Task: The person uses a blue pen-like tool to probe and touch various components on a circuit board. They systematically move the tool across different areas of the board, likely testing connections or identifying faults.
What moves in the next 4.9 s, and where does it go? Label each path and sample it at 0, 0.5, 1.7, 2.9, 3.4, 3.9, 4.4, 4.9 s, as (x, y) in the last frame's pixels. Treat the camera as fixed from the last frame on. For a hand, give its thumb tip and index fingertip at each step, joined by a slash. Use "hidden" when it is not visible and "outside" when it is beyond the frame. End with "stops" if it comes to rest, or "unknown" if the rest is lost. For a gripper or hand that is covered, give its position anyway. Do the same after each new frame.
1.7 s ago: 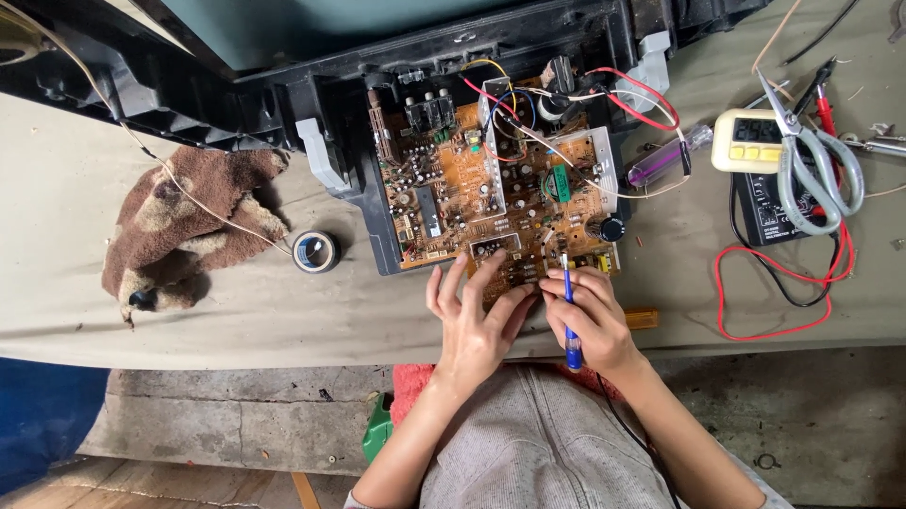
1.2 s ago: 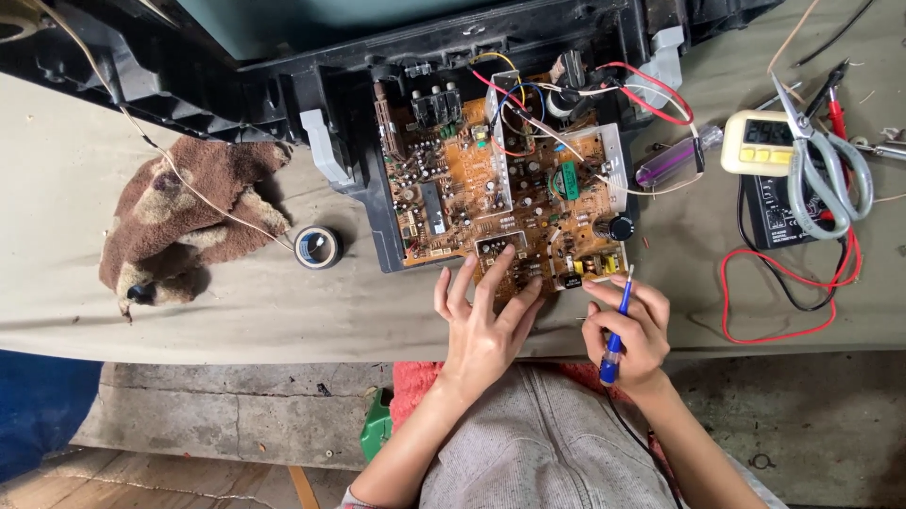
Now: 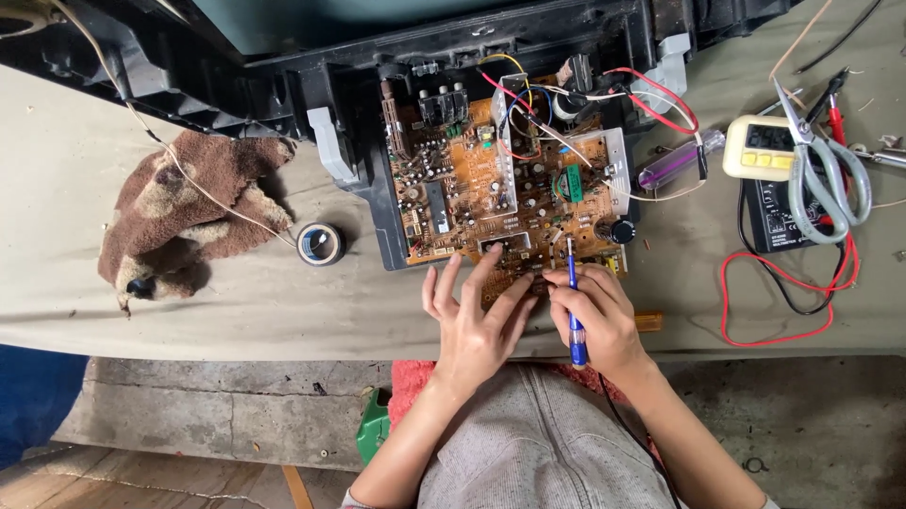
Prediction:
blue pen-like tester screwdriver: (575, 304) (575, 304) (545, 267) (524, 308) (513, 308) stops
left hand: (530, 295)/(527, 280) (540, 299)/(533, 281) (469, 263)/(468, 243) (473, 260)/(471, 240) (473, 260)/(471, 240) (472, 261)/(470, 241) (472, 266)/(467, 241) (481, 318)/(483, 301)
right hand: (553, 286)/(551, 299) (553, 289)/(550, 300) (518, 255)/(522, 258) (519, 300)/(514, 295) (505, 302)/(500, 295) (502, 302)/(497, 295) (501, 300)/(499, 300) (499, 310)/(496, 306)

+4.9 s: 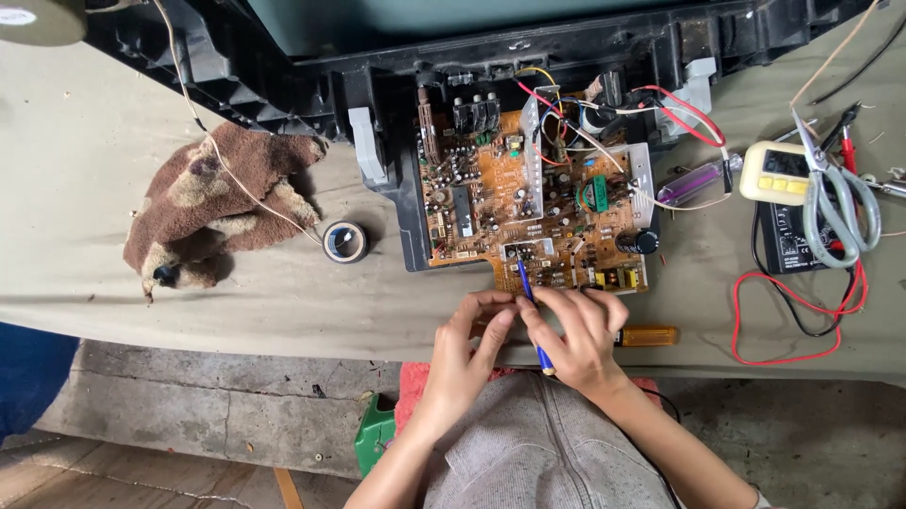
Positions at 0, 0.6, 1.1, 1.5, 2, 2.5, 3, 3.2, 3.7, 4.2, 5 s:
left hand: (508, 317)/(509, 301) (531, 293)/(531, 300) (533, 280)/(538, 297) (532, 281)/(535, 301) (490, 262)/(491, 235) (500, 250)/(506, 230) (506, 252)/(507, 235) (503, 252)/(506, 232) (513, 289)/(502, 287) (530, 312)/(514, 301) (522, 307)/(508, 295)
right hand: (525, 310)/(522, 306) (530, 318)/(551, 309) (545, 385)/(513, 370) (539, 331)/(512, 348) (526, 326)/(527, 355) (526, 322)/(518, 347) (512, 326)/(508, 348) (513, 329)/(507, 341) (512, 337)/(502, 328) (505, 348)/(510, 330) (522, 352)/(514, 354)

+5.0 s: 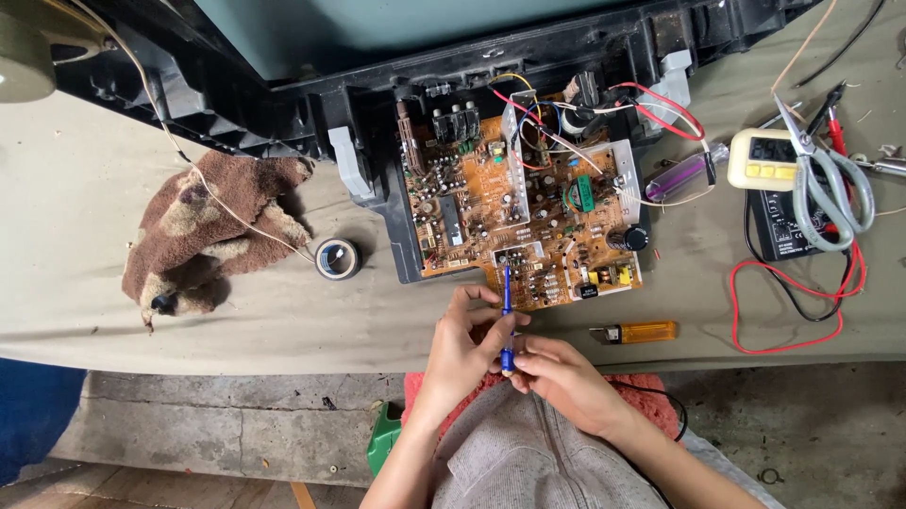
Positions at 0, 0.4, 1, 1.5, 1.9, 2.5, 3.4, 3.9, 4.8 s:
left hand: (511, 317)/(497, 305) (520, 318)/(488, 301) (518, 325)/(498, 304) (520, 322)/(508, 295) (524, 317)/(510, 304) (523, 312)/(507, 300) (524, 313)/(503, 293) (528, 316)/(497, 286) (523, 313)/(498, 284)
right hand: (515, 360)/(508, 363) (507, 366)/(508, 346) (525, 352)/(508, 349) (524, 357)/(517, 356) (518, 363)/(515, 358) (520, 358)/(517, 355) (521, 349)/(516, 350) (515, 357)/(513, 342) (519, 364)/(512, 357)

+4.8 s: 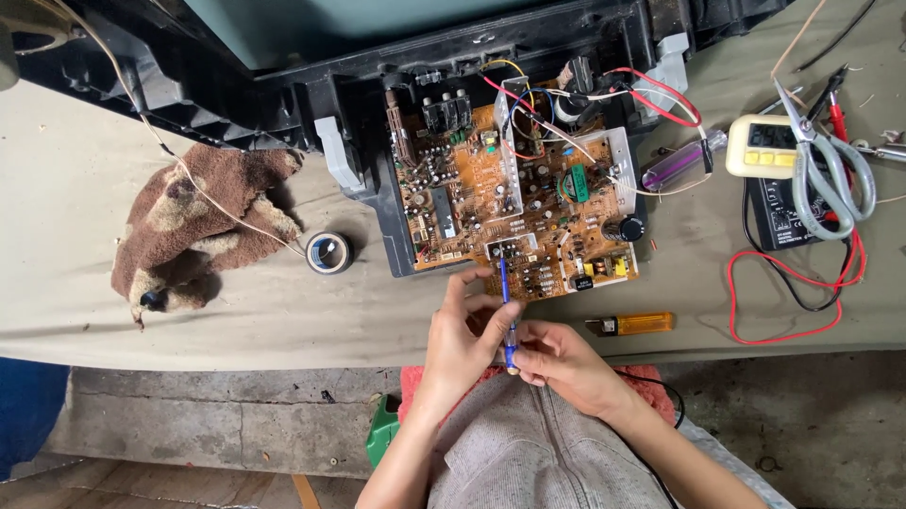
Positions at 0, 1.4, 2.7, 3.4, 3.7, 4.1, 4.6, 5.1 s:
blue pen-like tester screwdriver: (507, 311) (505, 310) (547, 327) (568, 330) (581, 336) (554, 341) (558, 341) (528, 337)
left hand: (516, 307)/(491, 278) (520, 315)/(483, 275) (497, 264)/(491, 269) (499, 248)/(502, 270) (503, 258)/(507, 268) (501, 269)/(487, 262) (502, 301)/(490, 292) (496, 338)/(498, 329)
right hand: (513, 358)/(507, 351) (508, 357)/(508, 352) (507, 364)/(507, 349) (529, 366)/(529, 356) (543, 372)/(540, 360) (543, 384)/(528, 370) (565, 375)/(539, 375) (535, 361)/(513, 372)

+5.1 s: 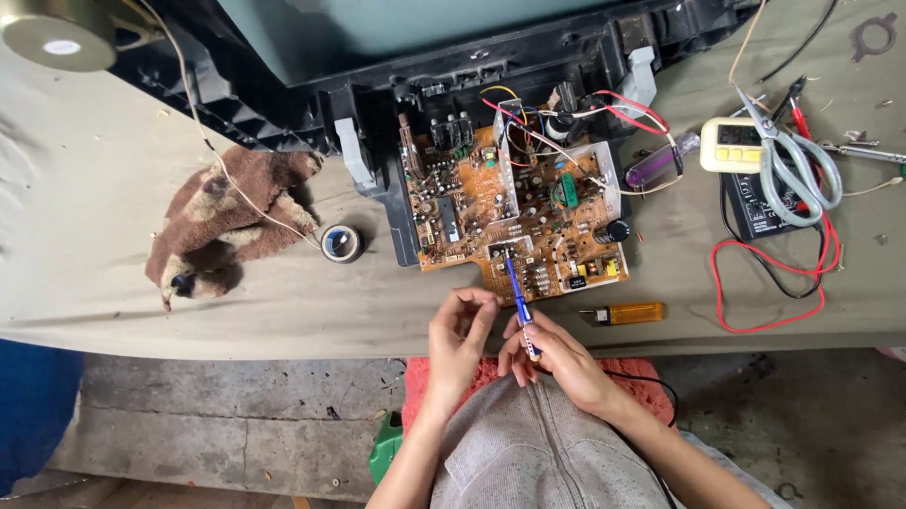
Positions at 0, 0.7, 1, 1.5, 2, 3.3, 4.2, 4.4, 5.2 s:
left hand: (492, 305)/(494, 298) (499, 291)/(501, 287) (506, 292)/(506, 285) (516, 296)/(509, 285) (512, 295)/(507, 285) (524, 301)/(500, 268) (513, 300)/(488, 284) (524, 302)/(488, 268) (526, 305)/(490, 275)
right hand: (528, 327)/(509, 340) (520, 318)/(500, 333) (525, 315)/(502, 330) (527, 314)/(507, 334) (521, 317)/(497, 311) (502, 348)/(505, 325) (526, 334)/(507, 334) (524, 336)/(514, 334) (516, 359)/(512, 345)

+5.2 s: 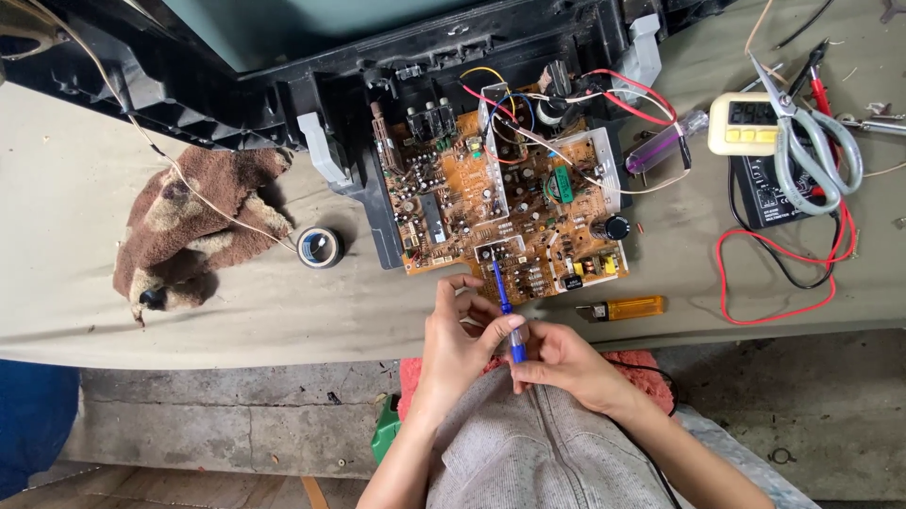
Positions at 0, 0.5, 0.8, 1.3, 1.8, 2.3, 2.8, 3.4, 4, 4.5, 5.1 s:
right hand: (510, 374)/(505, 357) (512, 364)/(502, 355) (510, 363)/(502, 343) (507, 362)/(499, 353) (504, 365)/(496, 349) (506, 364)/(501, 348) (501, 361)/(506, 343) (513, 361)/(506, 364) (502, 374)/(515, 346) (518, 357)/(506, 359) (520, 355)/(503, 356)

